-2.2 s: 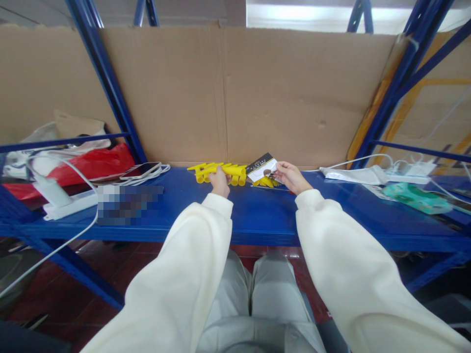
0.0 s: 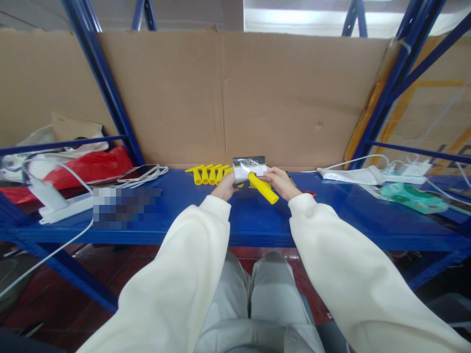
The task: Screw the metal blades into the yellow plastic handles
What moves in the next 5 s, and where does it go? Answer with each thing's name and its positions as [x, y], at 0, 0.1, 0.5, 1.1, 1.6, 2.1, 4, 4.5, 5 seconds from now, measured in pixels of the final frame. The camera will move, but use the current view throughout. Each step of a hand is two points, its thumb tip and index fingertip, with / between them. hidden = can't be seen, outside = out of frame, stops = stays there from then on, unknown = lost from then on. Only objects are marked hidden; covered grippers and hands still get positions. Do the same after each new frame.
yellow plastic scraper with blade: [262, 187] [262, 191] [264, 194] [264, 192] [265, 195] [266, 197] [351, 186] hidden hidden
black and white card sleeve: [249, 168] [250, 168] [252, 165] [248, 169] [248, 175] [246, 178] [352, 161] [356, 172] [353, 173]
left hand: [242, 169]/[244, 170] [242, 168]/[245, 169] [238, 163]/[245, 166] [242, 172]/[242, 168] [241, 176]/[238, 165] [241, 177]/[237, 169] [243, 174]/[239, 168] [250, 178]/[248, 171] [254, 181]/[253, 175]
right hand: [258, 172]/[267, 172] [259, 172]/[268, 172] [261, 171]/[269, 171] [259, 173]/[264, 172] [252, 184]/[255, 173] [250, 189]/[248, 182] [345, 177]/[342, 170] [354, 181]/[348, 177] unknown

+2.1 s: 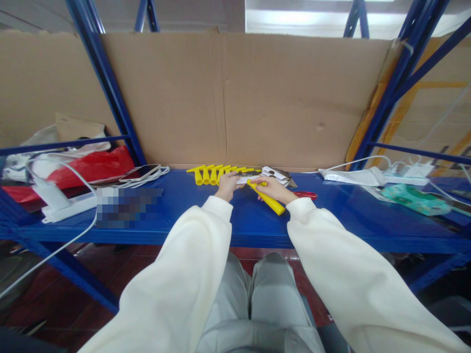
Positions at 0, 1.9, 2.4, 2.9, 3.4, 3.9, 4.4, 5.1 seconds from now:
yellow plastic scraper with blade: [267, 198] [353, 187] hidden hidden hidden [375, 191] stops
black and white card sleeve: [247, 178] [354, 162] [358, 173] [355, 174] [352, 174] stops
left hand: [242, 178]/[238, 169] [244, 175]/[240, 168] [251, 179]/[249, 171] [255, 181]/[254, 175] [254, 183]/[257, 181] [244, 182]/[250, 180] [260, 183]/[254, 179] [253, 178]/[250, 179]
right hand: [251, 189]/[249, 183] [347, 178]/[343, 171] [355, 182]/[350, 178] unknown

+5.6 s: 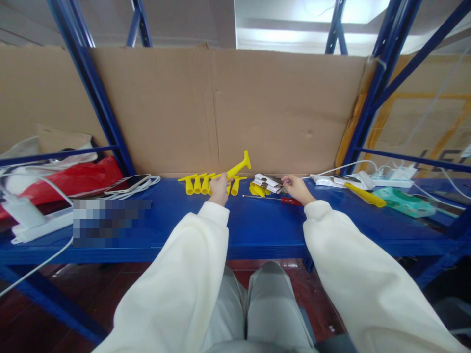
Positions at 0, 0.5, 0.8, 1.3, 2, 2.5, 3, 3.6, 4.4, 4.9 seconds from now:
yellow plastic scraper handle: [235, 171] [229, 164] [230, 159] [226, 159] [225, 162] [229, 163] [230, 163] [233, 163] stops
left hand: [225, 174]/[228, 175] [239, 173]/[236, 172] [239, 175]/[235, 173] [239, 171]/[234, 170] [237, 172]/[232, 173] [239, 174]/[234, 173] [240, 174]/[235, 174] [242, 176]/[237, 176] stops
right hand: [285, 184]/[279, 181] [285, 184]/[279, 182] [285, 184]/[279, 183] [284, 186]/[279, 184] [268, 188]/[266, 184] [263, 191]/[261, 182] [273, 186]/[265, 180] [270, 179]/[266, 178] [272, 184]/[267, 178] [271, 179]/[268, 177]

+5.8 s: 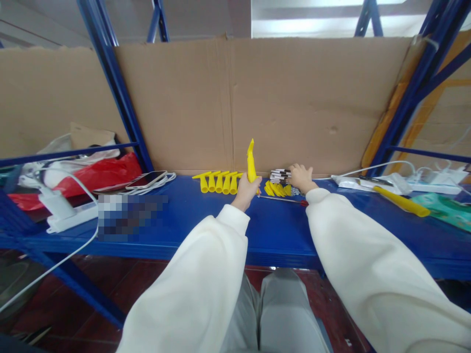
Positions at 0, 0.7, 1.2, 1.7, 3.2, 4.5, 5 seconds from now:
yellow plastic scraper handle: [252, 164] [249, 163] [251, 181] [250, 191] [250, 197] [253, 194] [254, 196]
metal scraper blade: hidden hidden hidden hidden [305, 191] [269, 184] [272, 185]
red-handled screwdriver: [302, 203] [302, 203] [313, 204] [321, 204] [335, 204] stops
left hand: [262, 178]/[255, 177] [258, 176]/[252, 175] [257, 176]/[251, 173] [260, 184]/[258, 185] [260, 197]/[256, 194] [263, 194]/[260, 191] [266, 196]/[264, 191]
right hand: [287, 177]/[287, 171] [299, 189]/[301, 187] [297, 199]/[301, 200] [309, 203]/[310, 203] [304, 193]/[311, 189] [273, 194]/[277, 197] [272, 195]/[276, 196]

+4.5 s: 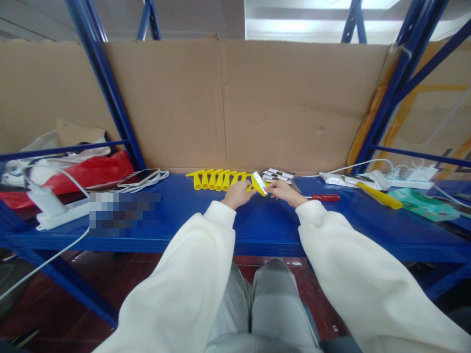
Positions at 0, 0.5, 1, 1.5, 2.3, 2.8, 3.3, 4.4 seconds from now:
metal scraper blade: [260, 181] [262, 182] [262, 182] [263, 185] [271, 194] [269, 189] [257, 179] [258, 186]
left hand: [254, 191]/[252, 188] [256, 192]/[255, 188] [256, 192]/[255, 188] [255, 193]/[256, 181] [261, 196]/[270, 189] [260, 194]/[268, 188] [250, 186]/[255, 178] [250, 191]/[256, 184]
right hand: [263, 190]/[267, 193] [263, 191]/[266, 192] [262, 190]/[266, 193] [264, 194]/[267, 196] [266, 184]/[269, 187] [269, 184]/[269, 184] [280, 184]/[275, 183] [279, 182]/[276, 182]

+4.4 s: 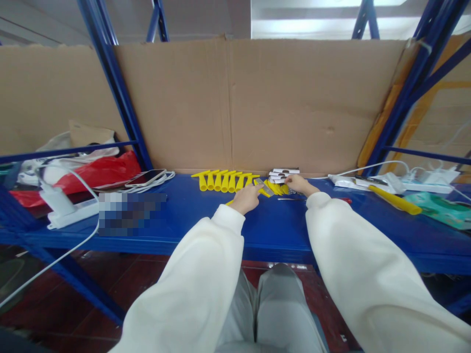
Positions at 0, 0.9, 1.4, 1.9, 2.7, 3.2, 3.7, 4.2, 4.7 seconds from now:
small yellow plastic clamp plate: hidden hidden hidden hidden [282, 187] [284, 178] [282, 178] [271, 191] [269, 192]
left hand: [257, 193]/[263, 185] [259, 197]/[265, 190] [260, 197]/[266, 190] [260, 197]/[266, 190] [261, 197]/[266, 190] [260, 198]/[266, 189] [260, 198]/[265, 186] [262, 199]/[266, 182] [264, 199]/[266, 182]
right hand: [286, 184]/[282, 184] [283, 193]/[283, 192] [287, 191]/[284, 189] [288, 190]/[284, 186] [288, 190]/[285, 183] [289, 178]/[288, 170] [280, 175]/[283, 170] [270, 189]/[272, 179] [268, 189]/[270, 181]

